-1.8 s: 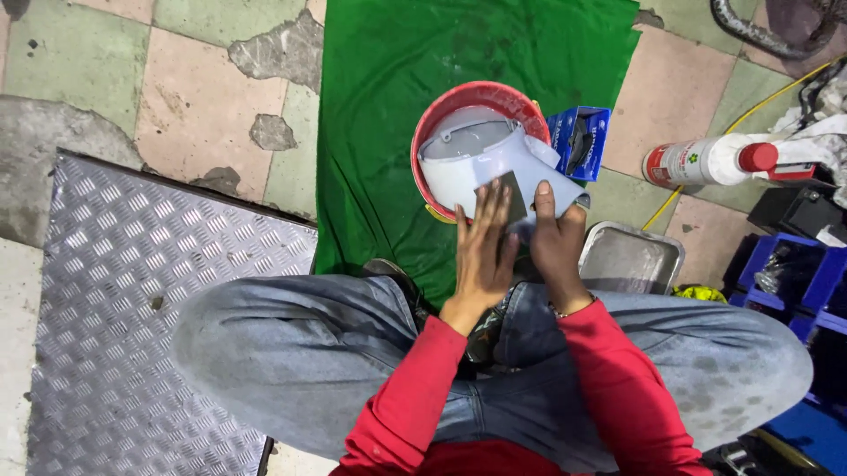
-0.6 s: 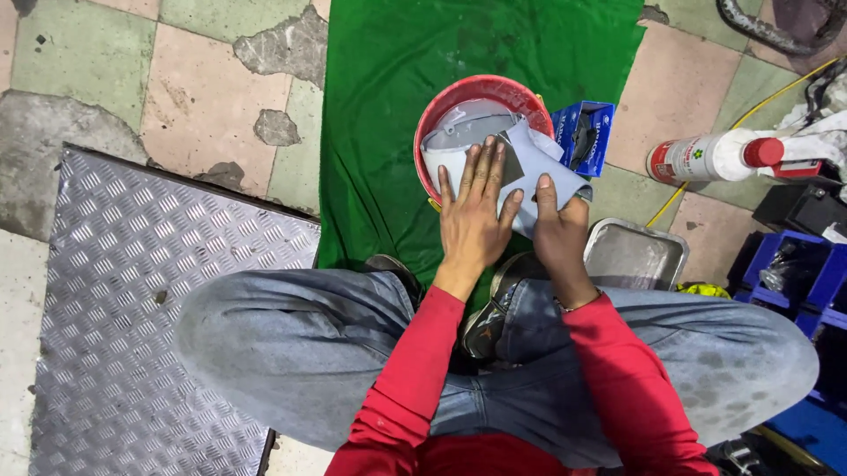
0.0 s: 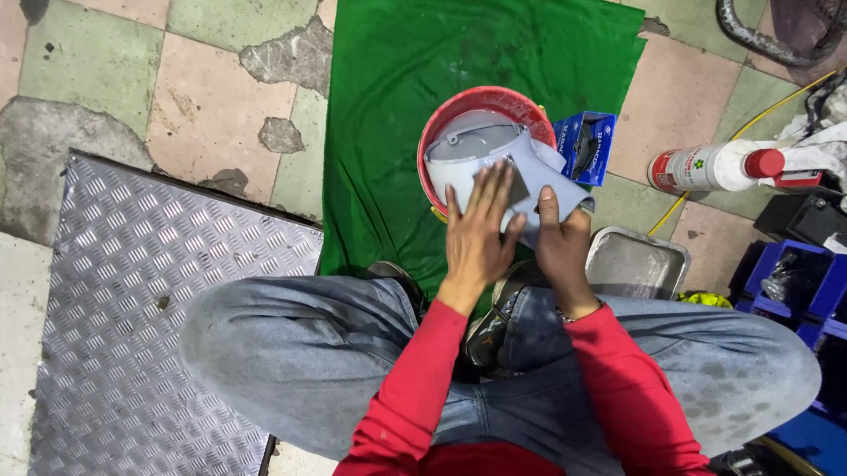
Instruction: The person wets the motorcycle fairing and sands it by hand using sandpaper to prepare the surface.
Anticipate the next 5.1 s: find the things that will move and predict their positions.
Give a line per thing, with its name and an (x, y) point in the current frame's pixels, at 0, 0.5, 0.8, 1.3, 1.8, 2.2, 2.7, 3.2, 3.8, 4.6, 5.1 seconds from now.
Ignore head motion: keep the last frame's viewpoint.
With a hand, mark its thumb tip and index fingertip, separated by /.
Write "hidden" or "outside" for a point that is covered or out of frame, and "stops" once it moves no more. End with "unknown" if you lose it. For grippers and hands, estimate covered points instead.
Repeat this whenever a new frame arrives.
dark sandpaper piece: (503, 184) (502, 185) (504, 183) (503, 190) (503, 193) (502, 180) (505, 189) (508, 189) (514, 203) (511, 180) (510, 210)
left hand: (525, 216)/(512, 169) (524, 219)/(508, 170) (531, 217)/(514, 170) (526, 221)/(510, 177) (526, 230)/(507, 184) (521, 214)/(503, 169) (529, 221)/(508, 176) (528, 222)/(510, 176) (536, 240)/(516, 191) (517, 206)/(503, 163) (542, 263)/(526, 216)

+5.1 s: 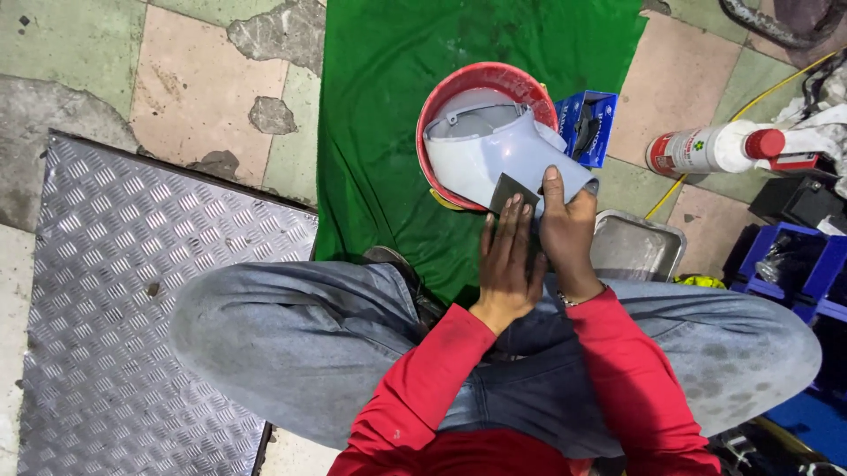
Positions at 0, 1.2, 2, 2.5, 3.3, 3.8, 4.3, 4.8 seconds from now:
dark sandpaper piece: (513, 200) (453, 169) (471, 176) (489, 206) (489, 130) (478, 151) (475, 146) (472, 108)
left hand: (545, 253)/(530, 206) (494, 196)/(454, 162) (511, 209)/(474, 168) (498, 219)/(492, 206) (470, 143)/(476, 135) (467, 163)/(469, 162) (473, 152)/(479, 155) (461, 90)/(480, 86)
right hand: (552, 173)/(538, 191) (552, 171)/(539, 195) (551, 171)/(539, 192) (556, 170)/(540, 194) (564, 159)/(551, 211) (547, 172)/(537, 219) (548, 170)/(540, 218) (550, 175)/(537, 200)

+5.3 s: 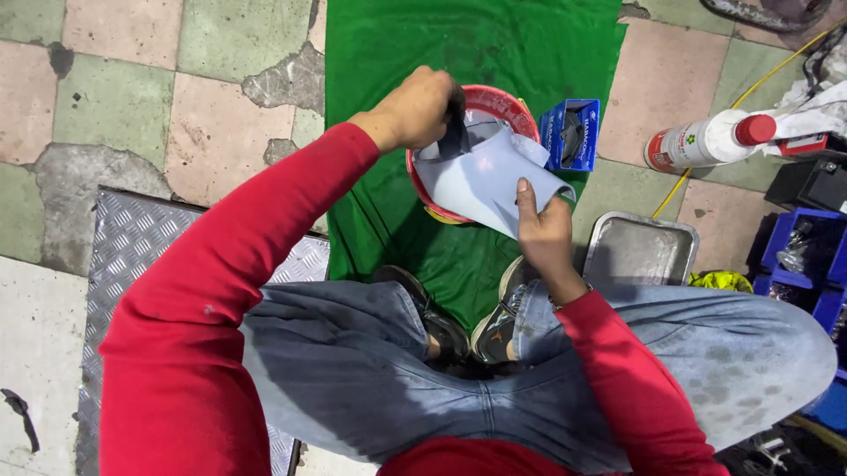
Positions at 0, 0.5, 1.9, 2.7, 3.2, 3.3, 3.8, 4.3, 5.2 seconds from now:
dark sandpaper piece: (454, 128) (468, 167) (475, 204) (472, 181) (466, 174) (465, 182) (468, 197) (467, 193) (467, 174)
left hand: (439, 111)/(455, 117) (464, 156)/(472, 149) (514, 242)/(486, 193) (504, 213)/(485, 169) (495, 205)/(474, 163) (497, 213)/(473, 173) (508, 235)/(477, 189) (504, 227)/(475, 182) (502, 209)/(474, 165)
right hand: (522, 187)/(517, 208) (522, 183)/(516, 210) (521, 181)/(513, 201) (519, 179)/(514, 197) (513, 183)/(508, 201) (514, 184)/(507, 205) (515, 184)/(506, 204) (511, 186)/(504, 208) (512, 189)/(501, 202)

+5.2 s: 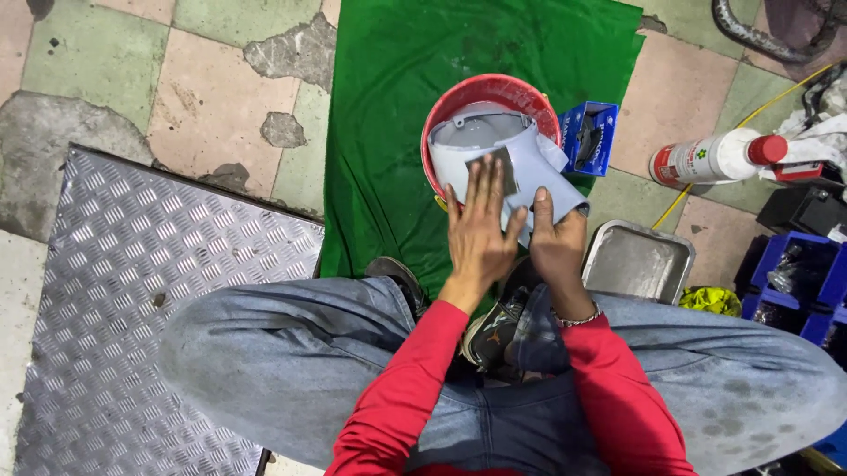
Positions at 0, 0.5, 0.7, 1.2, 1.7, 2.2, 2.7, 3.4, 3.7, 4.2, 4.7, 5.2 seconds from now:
dark sandpaper piece: (491, 172) (490, 167) (498, 185) (494, 186) (493, 185) (505, 218) (492, 206) (488, 180) (492, 185) (489, 173) (490, 165) (501, 204)
left hand: (525, 210)/(498, 163) (522, 203)/(497, 156) (533, 228)/(508, 180) (528, 230)/(503, 183) (525, 225)/(501, 178) (529, 262)/(513, 216) (520, 244)/(499, 199) (513, 216)/(492, 172) (513, 218)/(496, 172) (510, 203)/(492, 159) (509, 196)/(492, 153) (518, 227)/(508, 195)
right hand: (540, 191)/(525, 203) (540, 187)/(526, 202) (540, 185)/(527, 202) (540, 187)/(527, 204) (535, 191)/(520, 206) (536, 193)/(523, 212) (534, 190)/(522, 214) (535, 189)/(521, 213) (536, 193)/(523, 216) (530, 188)/(516, 214) (531, 196)/(515, 222) (532, 201)/(520, 214)

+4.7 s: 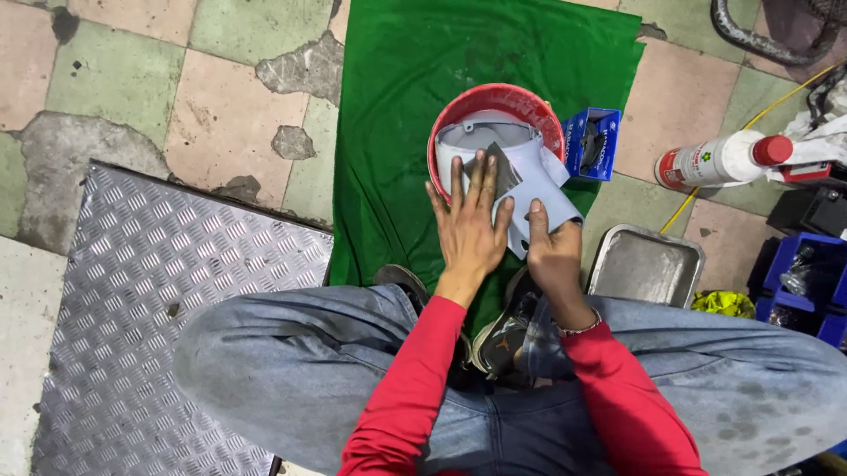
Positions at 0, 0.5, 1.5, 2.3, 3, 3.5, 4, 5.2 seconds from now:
dark sandpaper piece: (492, 171) (503, 209) stops
left hand: (511, 200)/(493, 158) (520, 231)/(510, 200) (521, 228)/(519, 198) stops
right hand: (532, 200)/(517, 226) (534, 205)/(523, 219) (537, 206)/(525, 210) stops

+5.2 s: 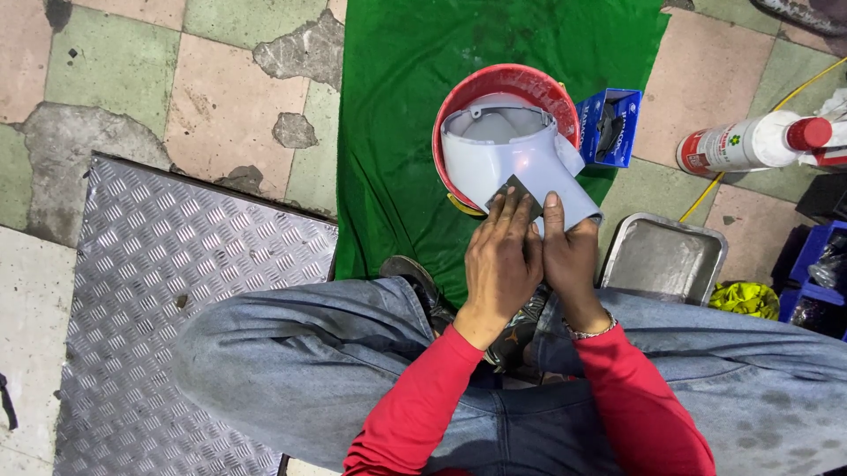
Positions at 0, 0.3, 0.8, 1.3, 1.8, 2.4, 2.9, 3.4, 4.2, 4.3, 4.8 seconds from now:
dark sandpaper piece: (513, 202) (513, 203) (513, 203) (515, 202) (512, 202) (517, 199) (560, 222) (562, 214) (577, 212) (550, 186) (542, 219)
left hand: (531, 224)/(529, 193) (532, 225)/(529, 194) (532, 224)/(529, 193) (526, 238)/(529, 195) (522, 228)/(528, 196) (526, 216)/(532, 196) (582, 260)/(581, 227) (590, 275)/(580, 206) (582, 239)/(596, 199) (554, 208)/(561, 166) (569, 255)/(549, 207)
right hand: (549, 201)/(537, 207) (551, 199)/(537, 204) (547, 203)/(537, 206) (550, 199)/(538, 211) (548, 201)/(537, 206) (532, 253)/(530, 220) (530, 258)/(534, 225) (533, 260)/(535, 248) (524, 256)/(520, 231) (513, 249)/(517, 225) (525, 251)/(525, 217)

